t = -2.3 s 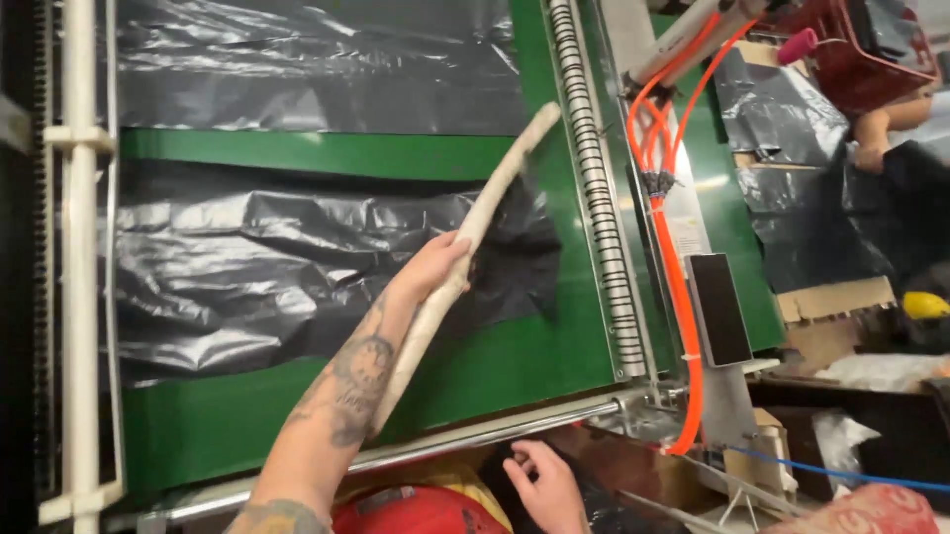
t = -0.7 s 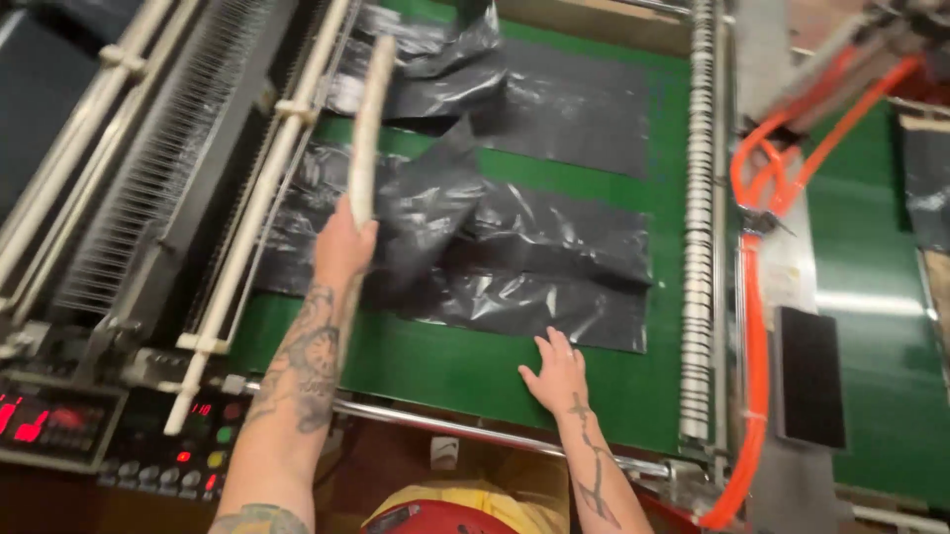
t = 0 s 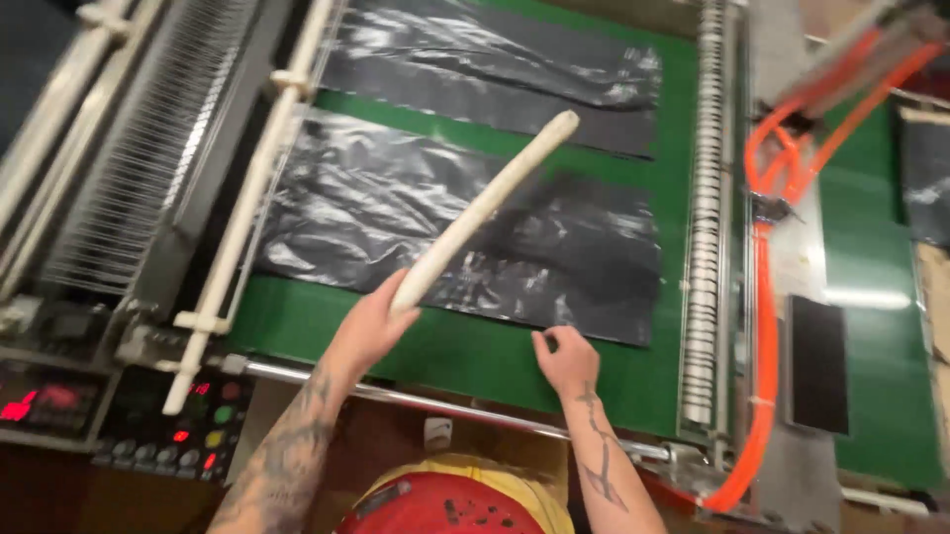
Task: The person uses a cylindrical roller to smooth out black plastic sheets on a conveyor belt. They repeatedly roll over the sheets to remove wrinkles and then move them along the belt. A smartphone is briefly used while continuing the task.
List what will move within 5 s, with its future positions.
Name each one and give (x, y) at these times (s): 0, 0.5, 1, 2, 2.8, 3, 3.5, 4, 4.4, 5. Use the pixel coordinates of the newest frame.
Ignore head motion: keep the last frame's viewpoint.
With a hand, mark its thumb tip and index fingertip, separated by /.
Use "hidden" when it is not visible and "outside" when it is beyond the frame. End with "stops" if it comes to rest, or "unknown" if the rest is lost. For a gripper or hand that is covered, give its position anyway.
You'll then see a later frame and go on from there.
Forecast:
long bent white roller stick: (416, 285) (278, 266) (385, 186) (387, 288) (462, 200) (548, 253) (399, 321) (294, 248) (420, 190) (457, 309)
left hand: (418, 314)/(409, 271) (303, 298)/(266, 275) (396, 193)/(372, 175) (379, 346)/(364, 314) (471, 207)/(454, 189) (560, 244)/(549, 227) (375, 374)/(372, 342) (306, 266)/(278, 240) (431, 191)/(414, 174) (439, 346)/(440, 314)
right hand: (533, 336)/(542, 334) (522, 344)/(543, 318) (529, 345)/(539, 330) (526, 341)/(552, 318) (534, 345)/(551, 327) (537, 346)/(553, 329) (530, 341)/(558, 311) (524, 347)/(552, 317) (523, 351)/(548, 322) (534, 340)/(552, 329)

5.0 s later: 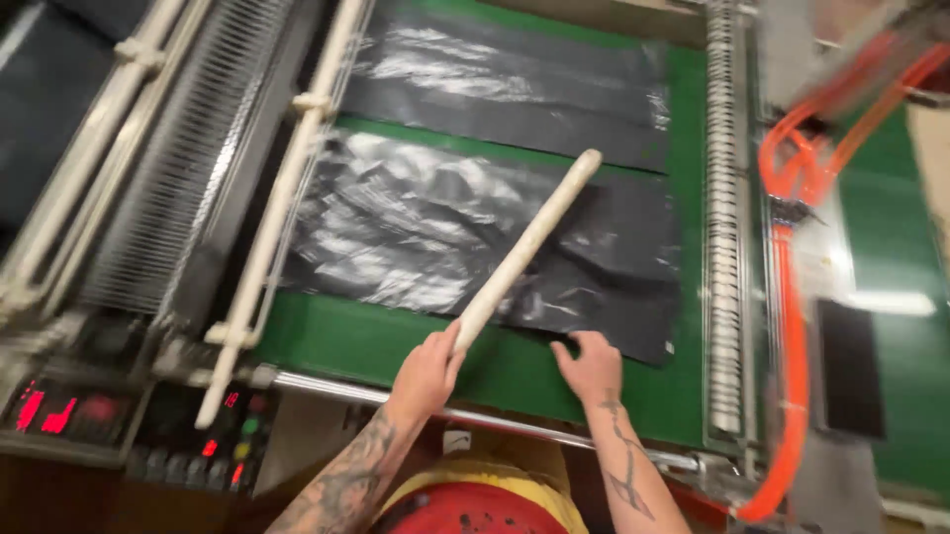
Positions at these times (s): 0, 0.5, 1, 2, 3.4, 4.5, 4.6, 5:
long bent white roller stick: (478, 314) (377, 302) (375, 203) (383, 294) (460, 288) (506, 203) (562, 238) (495, 278)
left hand: (461, 351)/(461, 320) (381, 350)/(363, 322) (385, 219)/(362, 198) (374, 343)/(361, 315) (450, 305)/(454, 280) (507, 206)/(500, 198) (568, 223)/(558, 215) (491, 295)/(486, 266)
right hand: (553, 347)/(571, 336) (545, 343)/(567, 315) (549, 347)/(562, 331) (548, 348)/(559, 317) (542, 346)/(576, 310) (552, 353)/(562, 334) (554, 355)/(563, 334) (557, 351)/(572, 323)

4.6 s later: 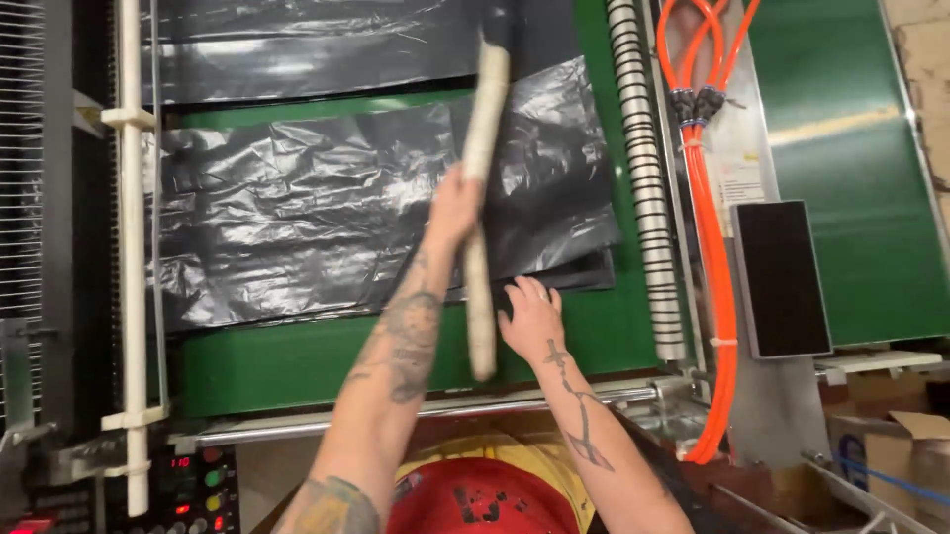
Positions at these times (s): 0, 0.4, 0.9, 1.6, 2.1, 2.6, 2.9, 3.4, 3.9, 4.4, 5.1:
long bent white roller stick: (472, 190) (401, 268) (255, 337) (409, 194) (405, 238) (261, 332) (190, 308) (470, 171) (268, 243) (246, 355) (263, 353)
left hand: (471, 173)/(463, 163) (399, 290)/(389, 255) (278, 390)/(241, 370) (382, 205)/(368, 184) (416, 253)/(413, 239) (286, 379)/(249, 359) (213, 327)/(170, 307) (475, 151)/(457, 132) (281, 247)/(245, 213) (276, 395)/(235, 385) (287, 398)/(252, 383)
right hand: (503, 314)/(507, 288) (503, 310)/(512, 275) (496, 296)/(520, 270) (509, 379)/(518, 379) (513, 395)/(555, 410) (519, 393)/(558, 414) (516, 391)/(554, 412) (503, 393)/(545, 413) (494, 347)/(518, 306) (488, 323)/(509, 284) (501, 312)/(507, 293)

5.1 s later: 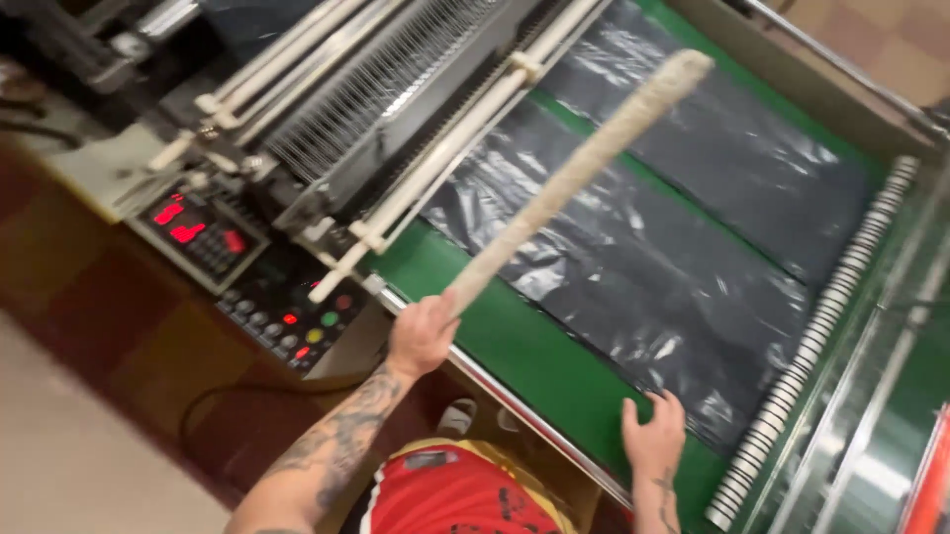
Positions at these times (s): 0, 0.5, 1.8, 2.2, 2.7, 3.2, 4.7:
long bent white roller stick: (475, 277) (478, 268) (477, 217) (673, 275) (565, 315) (505, 283) (679, 300)
left hand: (456, 320)/(453, 290) (457, 317)/(447, 285) (485, 240)/(474, 200) (688, 276)/(688, 252) (542, 338)/(555, 305) (475, 327)/(476, 291) (704, 309)/(696, 281)
right hand: (633, 402)/(648, 393) (624, 399)/(633, 393) (610, 434)/(623, 424) (612, 448)/(619, 451) (612, 439)/(621, 436) (619, 396)/(642, 386) (619, 402)/(630, 399)

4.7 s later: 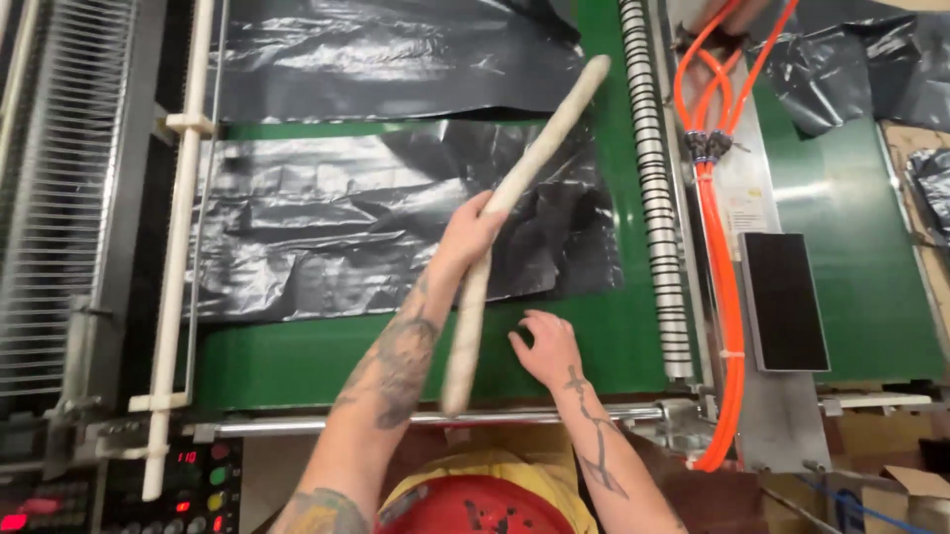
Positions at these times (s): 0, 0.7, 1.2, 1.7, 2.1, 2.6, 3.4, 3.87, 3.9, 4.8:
long bent white roller stick: (490, 223) (269, 316) (317, 203) (460, 213) (328, 336) (213, 241) (475, 241) (254, 331) (248, 328) (497, 210)
left hand: (509, 217)/(494, 194) (295, 352)/(254, 326) (339, 213)/(308, 191) (468, 207)/(451, 189) (341, 396)/(310, 366) (239, 272)/(196, 245) (484, 246)/(470, 218) (285, 381)/(243, 362) (281, 376)/(238, 358) (508, 203)/(485, 184)
right hand: (512, 339)/(520, 327) (507, 335)/(525, 306) (512, 339)/(523, 316) (512, 341)/(525, 314) (511, 328)/(528, 302) (511, 334)/(525, 310) (511, 336)/(524, 312) (499, 335)/(518, 308) (498, 337)/(517, 308) (503, 348)/(518, 325)

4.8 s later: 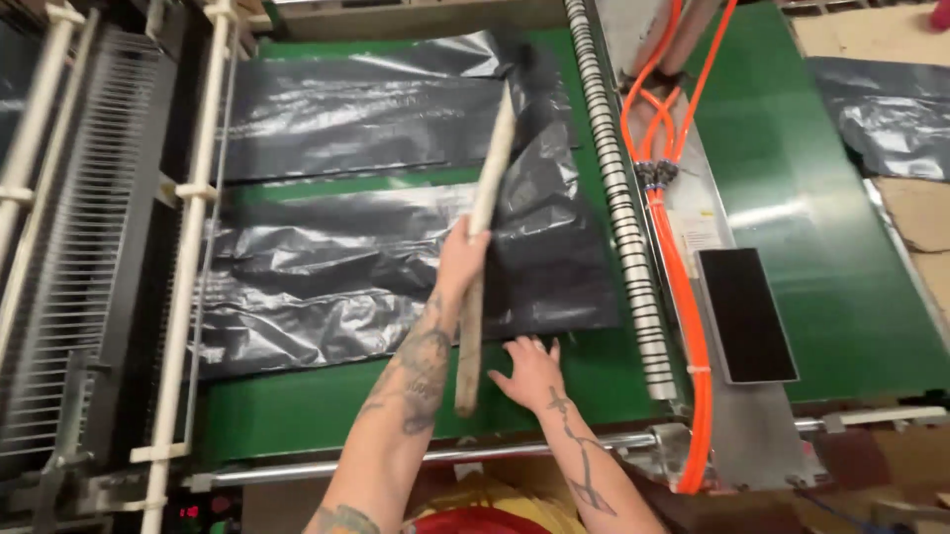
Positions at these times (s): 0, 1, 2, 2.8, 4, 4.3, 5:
long bent white roller stick: (477, 240) (209, 354) (425, 281) (180, 305) (265, 309) (144, 315) (454, 231)
left hand: (485, 232)/(464, 218) (233, 370)/(190, 348) (433, 294)/(419, 264) (204, 320)/(167, 300) (275, 329)/(255, 289) (188, 328)/(140, 283) (466, 221)/(451, 207)
right hand: (492, 374)/(507, 351) (491, 368)/(510, 344) (497, 355)/(512, 342) (501, 355)/(513, 334) (490, 366)/(510, 334) stops

